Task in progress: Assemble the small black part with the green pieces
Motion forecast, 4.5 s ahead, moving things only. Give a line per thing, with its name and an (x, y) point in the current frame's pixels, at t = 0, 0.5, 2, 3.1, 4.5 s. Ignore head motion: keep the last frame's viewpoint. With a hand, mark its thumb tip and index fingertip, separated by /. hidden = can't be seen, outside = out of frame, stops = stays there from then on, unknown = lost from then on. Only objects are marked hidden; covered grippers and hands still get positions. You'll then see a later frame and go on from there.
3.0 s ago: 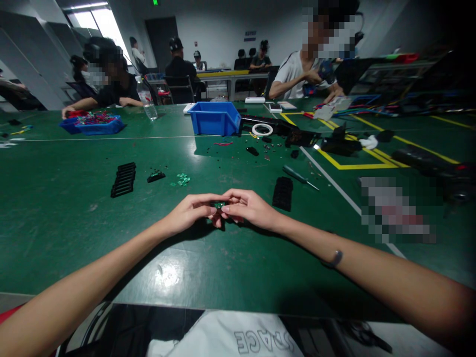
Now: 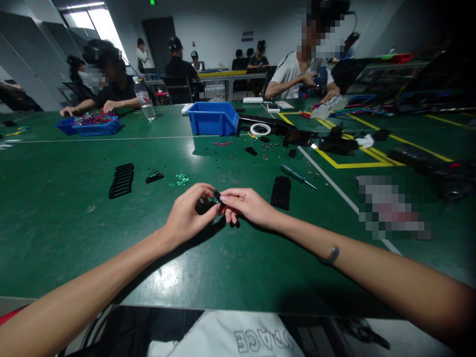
left hand: (217, 206)/(216, 201) (218, 206)/(218, 198) (217, 204)/(218, 198) (218, 206)/(219, 197) (223, 209)/(221, 192)

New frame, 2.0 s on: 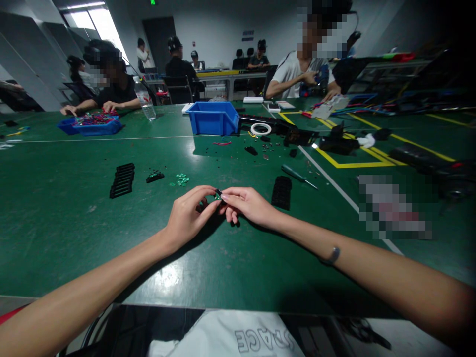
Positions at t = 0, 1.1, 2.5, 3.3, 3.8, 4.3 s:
small black part with green pieces: (218, 195) (219, 197) (220, 200) (220, 206) stops
left hand: (218, 204)/(218, 197) (218, 206)/(219, 197) (224, 209)/(221, 192) (220, 203)/(223, 199) (219, 202)/(217, 206) (216, 200)/(212, 207)
right hand: (221, 196)/(220, 204) (222, 196)/(219, 205) (221, 198)/(223, 208) (220, 203)/(224, 218) (220, 201)/(227, 215) (223, 199)/(221, 210)

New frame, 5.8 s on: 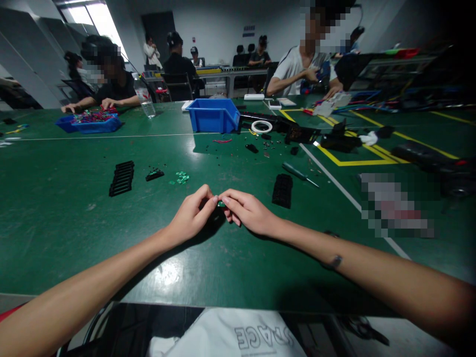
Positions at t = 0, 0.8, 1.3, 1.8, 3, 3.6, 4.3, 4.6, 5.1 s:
left hand: (218, 199)/(212, 207) (217, 199)/(210, 207) (217, 199)/(212, 206) (218, 209)/(225, 202) (216, 215)/(230, 206) (216, 215)/(230, 206) (216, 214)/(230, 207) (217, 209)/(229, 206) (218, 206)/(228, 207)
right hand: (223, 199)/(221, 207) (219, 209)/(216, 206) (220, 209)/(216, 206) (220, 209)/(219, 209) (220, 217)/(218, 214) stops

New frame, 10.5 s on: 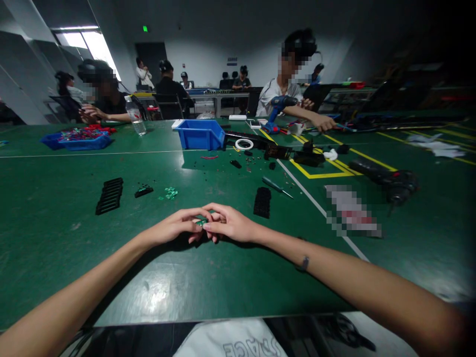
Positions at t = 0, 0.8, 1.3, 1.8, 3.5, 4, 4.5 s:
small black part with green pieces: (201, 224) (197, 212) stops
smartphone: (350, 209) (350, 209) (350, 209) (350, 209) hidden (359, 214) (358, 213)
left hand: (202, 228)/(211, 224) (198, 218)/(206, 212) stops
right hand: (203, 227)/(199, 218) (364, 241)/(360, 226) (367, 244)/(360, 225) (373, 243)/(364, 233) unknown

